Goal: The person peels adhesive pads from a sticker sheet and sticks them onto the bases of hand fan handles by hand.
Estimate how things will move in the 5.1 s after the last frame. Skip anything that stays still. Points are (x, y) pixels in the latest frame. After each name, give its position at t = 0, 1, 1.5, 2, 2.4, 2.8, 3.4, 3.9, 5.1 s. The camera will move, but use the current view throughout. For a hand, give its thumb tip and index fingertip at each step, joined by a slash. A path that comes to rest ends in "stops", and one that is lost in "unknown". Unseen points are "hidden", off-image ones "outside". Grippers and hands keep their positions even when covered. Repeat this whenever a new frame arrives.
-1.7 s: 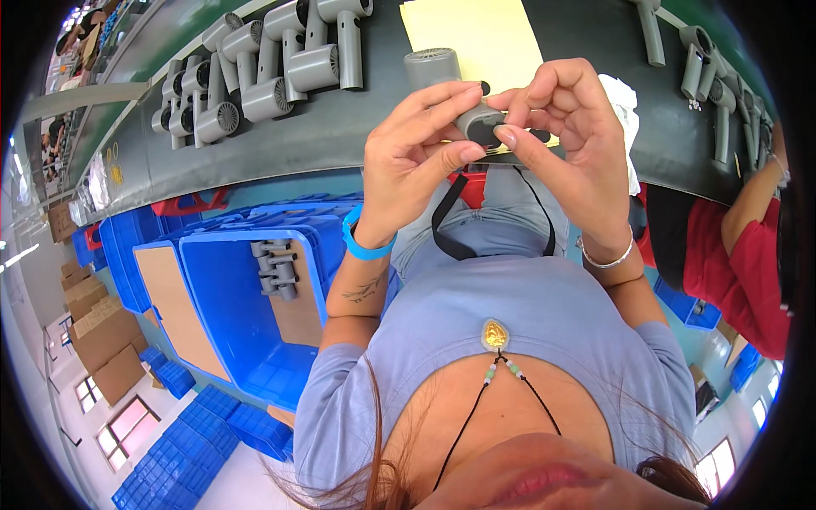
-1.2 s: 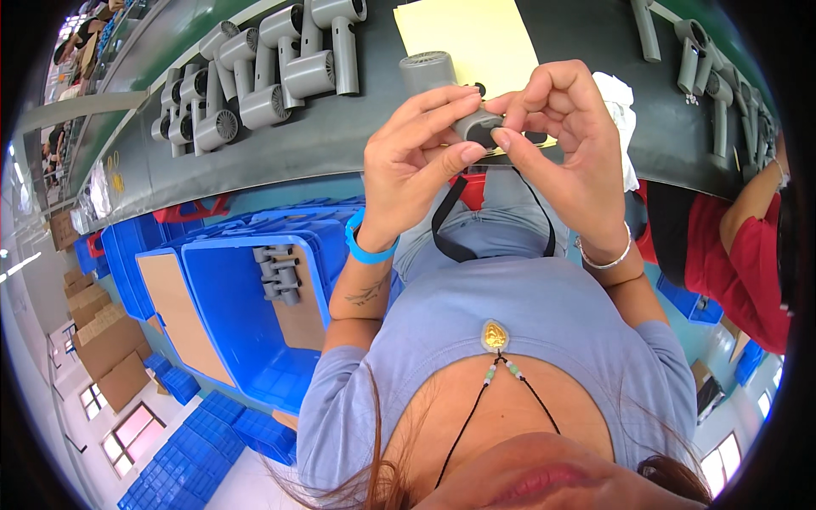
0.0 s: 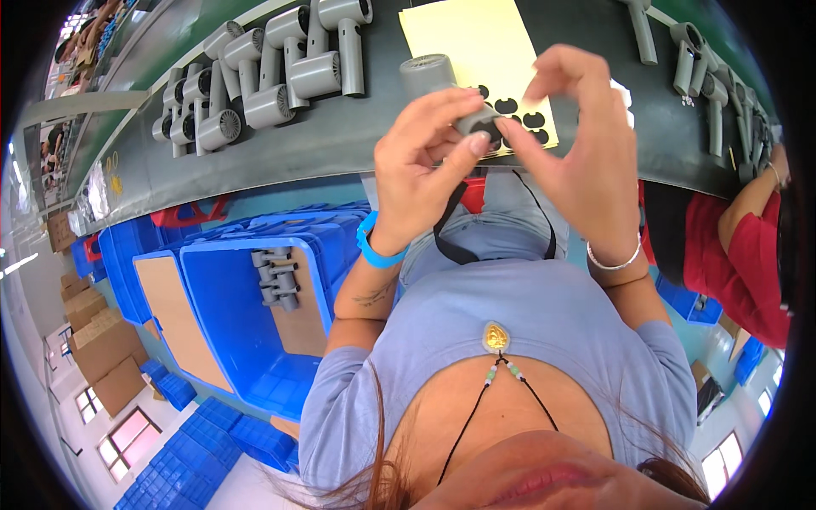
gray hand fan housing: (446, 98) (165, 184) (145, 132) (149, 107) stops
gray hand fan housing: (640, 23) (640, 23) (640, 23) (640, 23) (640, 23) (640, 23) (632, 32) (490, 78) (483, 19)
left hand: (475, 139)/(474, 100) (188, 204)/(175, 195) (153, 159)/(146, 164) (186, 124)/(169, 112) (432, 87)/(446, 74) (439, 87)/(452, 73) (447, 86)/(457, 68) (494, 102)/(472, 45) unknown
right hand: (524, 116)/(539, 68) (378, 261)/(313, 257) (482, 135)/(465, 119) (494, 100)/(493, 85) (479, 98)/(485, 94) (584, 60)/(591, 44) (648, 52)/(685, 49) (527, 97)/(544, 38) unknown

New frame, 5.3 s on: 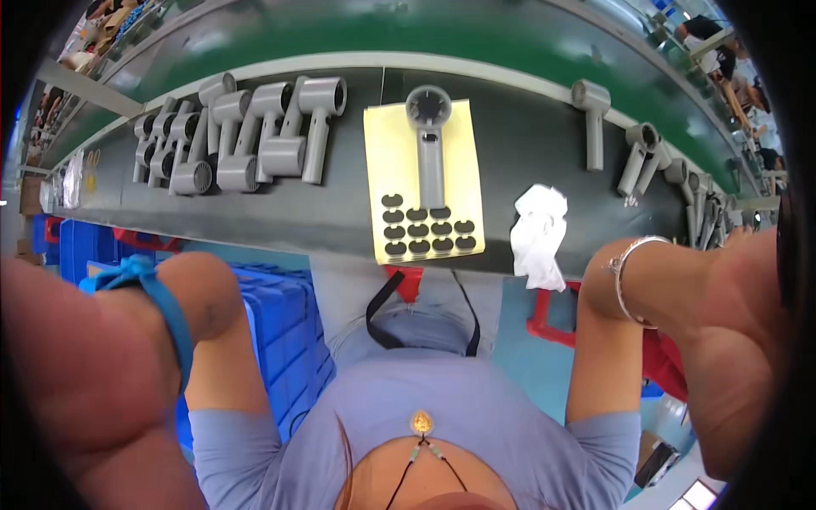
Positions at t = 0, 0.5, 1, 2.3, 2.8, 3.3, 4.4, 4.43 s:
gray hand fan housing: (430, 140) (430, 140) (430, 140) (403, 140) (398, 181) (401, 192) stops
black oval adhesive pad: hidden hidden hidden (450, 98) (451, 215) (425, 235) stops
right hand: (750, 287)/(771, 216) (755, 289)/(776, 226) (739, 361)/(776, 310) (442, 163)/(480, 105) (469, 217)/(476, 204) (446, 235)/(467, 188) (448, 235)/(471, 197) (448, 234)/(471, 197)

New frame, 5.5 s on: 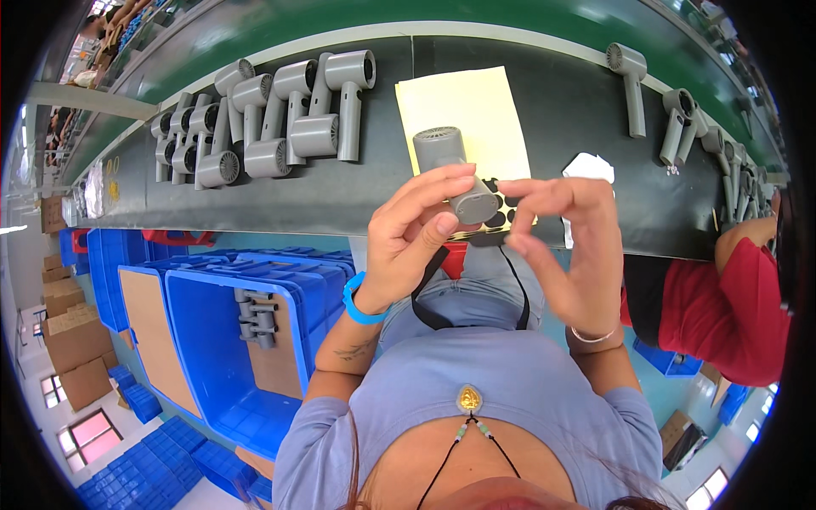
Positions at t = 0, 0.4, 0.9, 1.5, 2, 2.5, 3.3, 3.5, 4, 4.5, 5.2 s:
black oval adhesive pad: (488, 238) (484, 224) stops
left hand: (455, 218)/(469, 180) (462, 228)/(477, 189) (464, 226)/(480, 187) (471, 232)/(478, 187) stops
right hand: (515, 243)/(544, 208) (512, 217)/(534, 184) (511, 218)/(534, 181) (508, 218)/(533, 181) (509, 218)/(537, 181) (508, 219)/(537, 183) (509, 221)/(537, 190) (510, 220)/(533, 187) (512, 225)/(536, 192) stops

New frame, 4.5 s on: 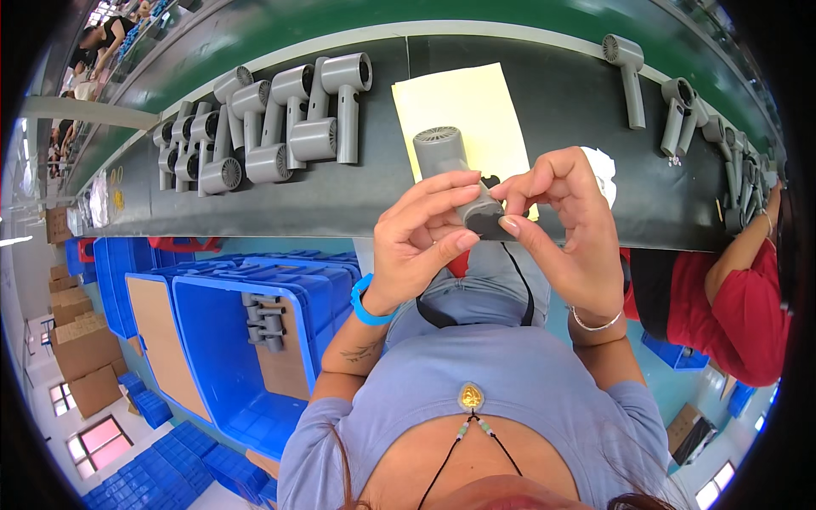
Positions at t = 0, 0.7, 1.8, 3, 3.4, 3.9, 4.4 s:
gray hand fan housing: (451, 171) (452, 172) (455, 173) (338, 155) (128, 215) (146, 193) (146, 193)
left hand: (473, 238)/(473, 186) (471, 235)/(473, 187) (470, 231)/(478, 194) (308, 221)/(277, 197) (143, 237)/(141, 237) (143, 162)/(128, 166) (142, 119)/(143, 118)
right hand: (509, 221)/(533, 189) (508, 220)/(531, 190) (510, 219)/(532, 184) (379, 203)/(331, 153) (380, 210)/(352, 189) (407, 197)/(387, 176) (418, 190)/(400, 174)

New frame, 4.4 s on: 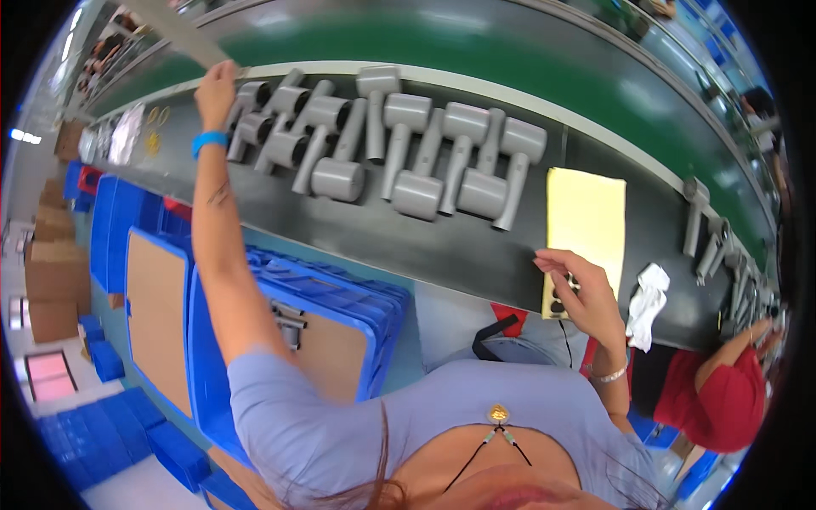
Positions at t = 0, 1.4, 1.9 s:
gray hand fan housing: (695, 209) (695, 211) (625, 212)
left hand: (231, 62)/(229, 62) (573, 252)/(585, 240) (582, 265)/(601, 250)
right hand: (556, 273)/(545, 254) (682, 240)/(696, 235) (650, 263)/(656, 239)

